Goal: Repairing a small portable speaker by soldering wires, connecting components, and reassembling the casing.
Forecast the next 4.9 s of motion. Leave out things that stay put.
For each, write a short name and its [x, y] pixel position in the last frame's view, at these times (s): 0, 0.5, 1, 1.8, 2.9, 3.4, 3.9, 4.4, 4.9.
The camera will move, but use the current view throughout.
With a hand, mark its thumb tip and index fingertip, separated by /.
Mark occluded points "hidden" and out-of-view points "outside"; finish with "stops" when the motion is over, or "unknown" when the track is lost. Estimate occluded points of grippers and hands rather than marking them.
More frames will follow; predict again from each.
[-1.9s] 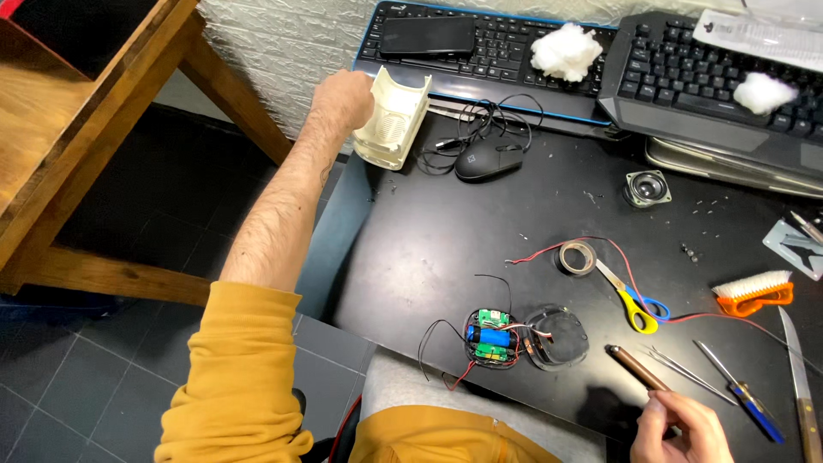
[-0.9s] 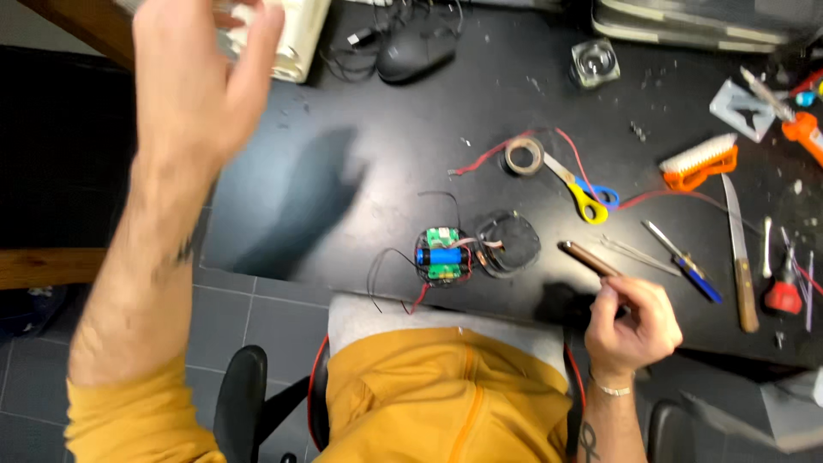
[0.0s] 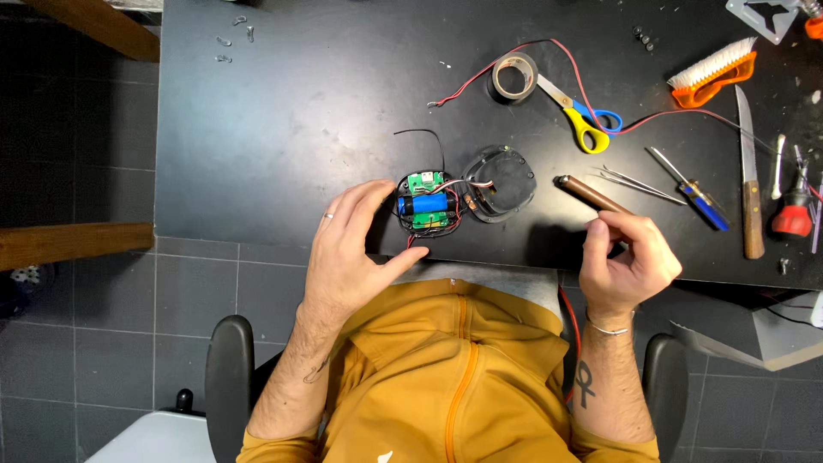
speaker base with green circuit board and blue battery: [427, 205] [426, 206] [425, 208] [422, 205] [421, 211] [424, 209] [414, 215] [429, 201] [423, 202]
left hand: [426, 248]/[392, 187] [430, 226]/[414, 188] [411, 215]/[410, 204] [421, 209]/[404, 170] [421, 205]/[413, 193] [423, 206]/[415, 194] [421, 206]/[415, 194] [424, 203]/[413, 191] [441, 213]/[418, 185]
right hand: [606, 219]/[603, 221] [412, 185]/[411, 167] [420, 186]/[444, 192] [423, 182]/[428, 185] [432, 178]/[431, 187] [432, 175]/[434, 185] [433, 178]/[430, 188] [436, 157]/[450, 138] [441, 183]/[448, 186]

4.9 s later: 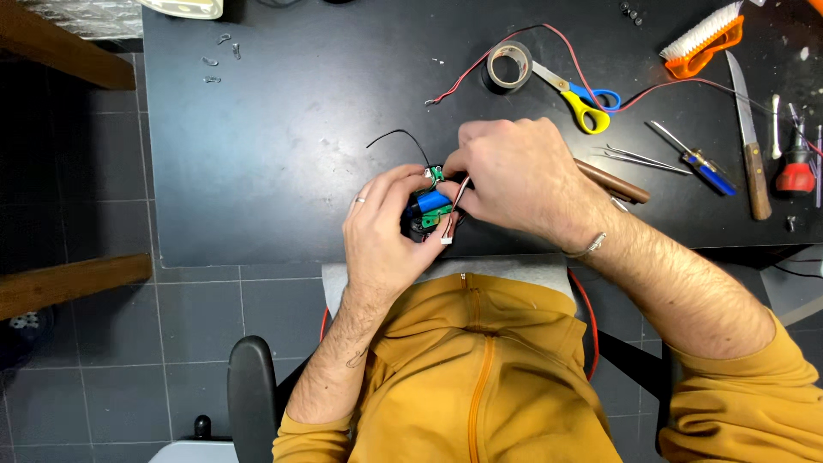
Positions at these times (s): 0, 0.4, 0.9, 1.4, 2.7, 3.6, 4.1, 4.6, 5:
red wire with taped splice and small plug: [427, 253] [427, 253] [427, 253] [427, 253] [455, 281] [489, 281] [518, 284] [517, 279] [533, 306]
left hand: [453, 212]/[428, 187] [439, 209]/[437, 199] [440, 199]/[439, 194] [436, 189]/[429, 181] [431, 291]/[432, 297] [439, 235]/[430, 239] [434, 246]/[426, 255] [441, 255]/[436, 253] [473, 309]/[451, 284]
right hand: [450, 182]/[457, 184] [448, 172]/[460, 181] [458, 166]/[454, 178] [455, 182]/[455, 180] [536, 204]/[545, 193] [493, 258]/[489, 252] [521, 261]/[518, 254] [526, 248]/[520, 247] [510, 286]/[507, 286]

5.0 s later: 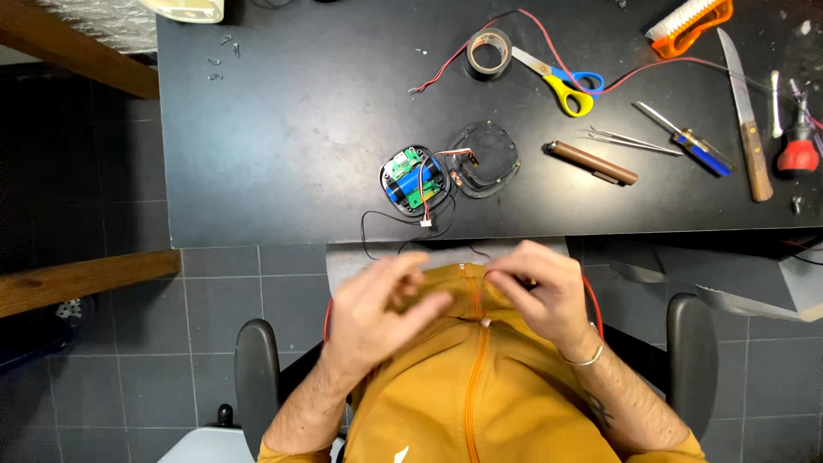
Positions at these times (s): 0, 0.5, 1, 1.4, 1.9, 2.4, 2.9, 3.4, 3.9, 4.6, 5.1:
red wire with taped splice and small plug: [495, 277] [487, 299] [482, 328] [483, 273] [513, 270] [670, 243] outside outside [729, 217] [663, 166] [580, 110]
left hand: [447, 285]/[424, 260] [461, 308]/[471, 312] [468, 368]/[463, 372] [462, 311]/[461, 315] [479, 289]/[496, 287] [648, 220]/[670, 220] outside outside [633, 203]/[648, 195] [569, 171]/[584, 156] [477, 81]/[490, 85]
right hand: [488, 266]/[485, 265] [501, 287]/[494, 274] [515, 237]/[519, 238] [525, 239]/[529, 233] [551, 256]/[558, 243] [662, 325]/[653, 320] outside outside outside [726, 189]/[739, 177] [664, 146]/[659, 142]

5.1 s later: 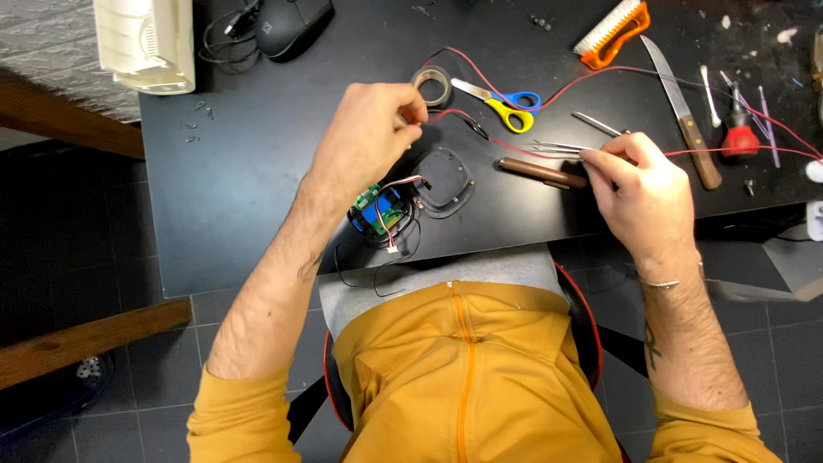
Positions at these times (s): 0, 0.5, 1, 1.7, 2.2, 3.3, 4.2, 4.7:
speaker base with green circuit board and blue battery: [378, 211] [378, 211] [378, 211] [378, 211] [385, 217] [344, 205] stops
black speaker cap with ribbon cable: [441, 180] [441, 180] [441, 180] [441, 180] [444, 180] [450, 179] [422, 174] [247, 159]
red wire with taped splice and small plug: [495, 139] [533, 149] [545, 148] [553, 161] stops
left hand: [409, 122]/[422, 124] [454, 125]/[470, 136] [483, 141]/[482, 124] [329, 175]/[347, 158] [363, 249]/[396, 182] [339, 281]/[335, 242] [290, 307]/[310, 303] [116, 280]/[146, 269]
right hand: [594, 157]/[587, 154] [551, 179]/[557, 177] [552, 178]/[557, 177] [501, 208]/[506, 204] [438, 207]/[429, 148] [432, 213]/[459, 142] [403, 211]/[421, 142] [231, 185]/[199, 126]

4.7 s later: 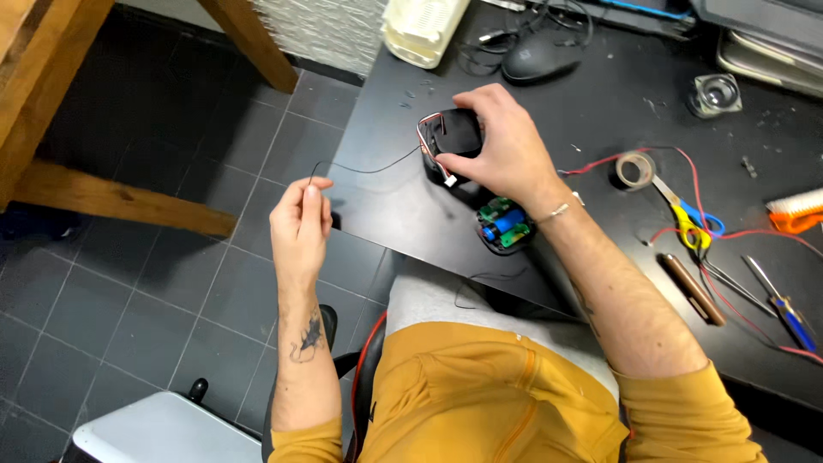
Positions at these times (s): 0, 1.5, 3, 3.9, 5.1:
speaker base with green circuit board and blue battery: [505, 225] [505, 225] [557, 257] stops
black speaker cap with ribbon cable: [453, 144] [425, 145] stops
left hand: [313, 185]/[334, 190] [269, 181]/[268, 163] [547, 290]/[556, 210] [555, 288]/[568, 209] [555, 285]/[568, 209]
right hand: [444, 160]/[454, 102] [619, 280]/[619, 290] [592, 272]/[602, 255] [602, 270]/[602, 267] [616, 271]/[617, 264]

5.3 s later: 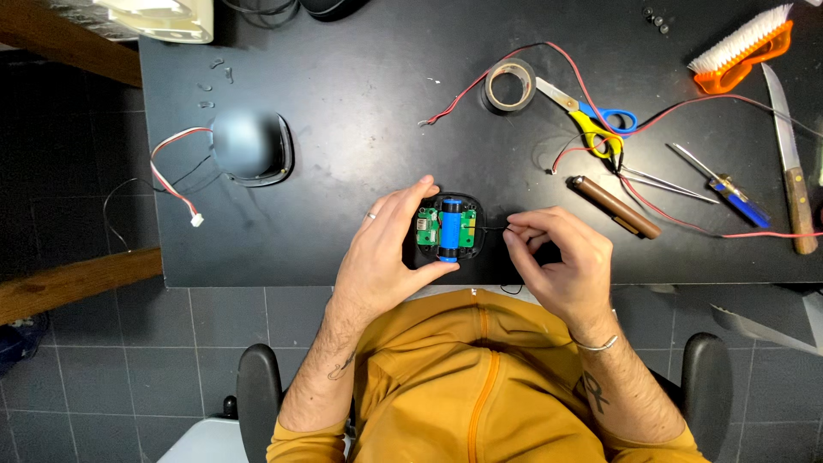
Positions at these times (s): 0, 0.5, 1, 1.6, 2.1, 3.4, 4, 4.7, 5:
cream casing half with grille slots: [161, 19] [161, 19] [161, 19] [161, 19] outside [354, 222] [370, 236] stops
left hand: [456, 262]/[430, 177] [457, 265]/[427, 177] [456, 269]/[429, 181] outside outside [367, 296]/[285, 194] [375, 283]/[295, 203] [374, 288]/[300, 199] [369, 286]/[292, 199]
right hand: [512, 227]/[510, 222] [516, 225]/[514, 218] [512, 229]/[514, 220] [510, 243]/[511, 231] [503, 242]/[512, 222] [534, 235]/[547, 225] outside outside outside

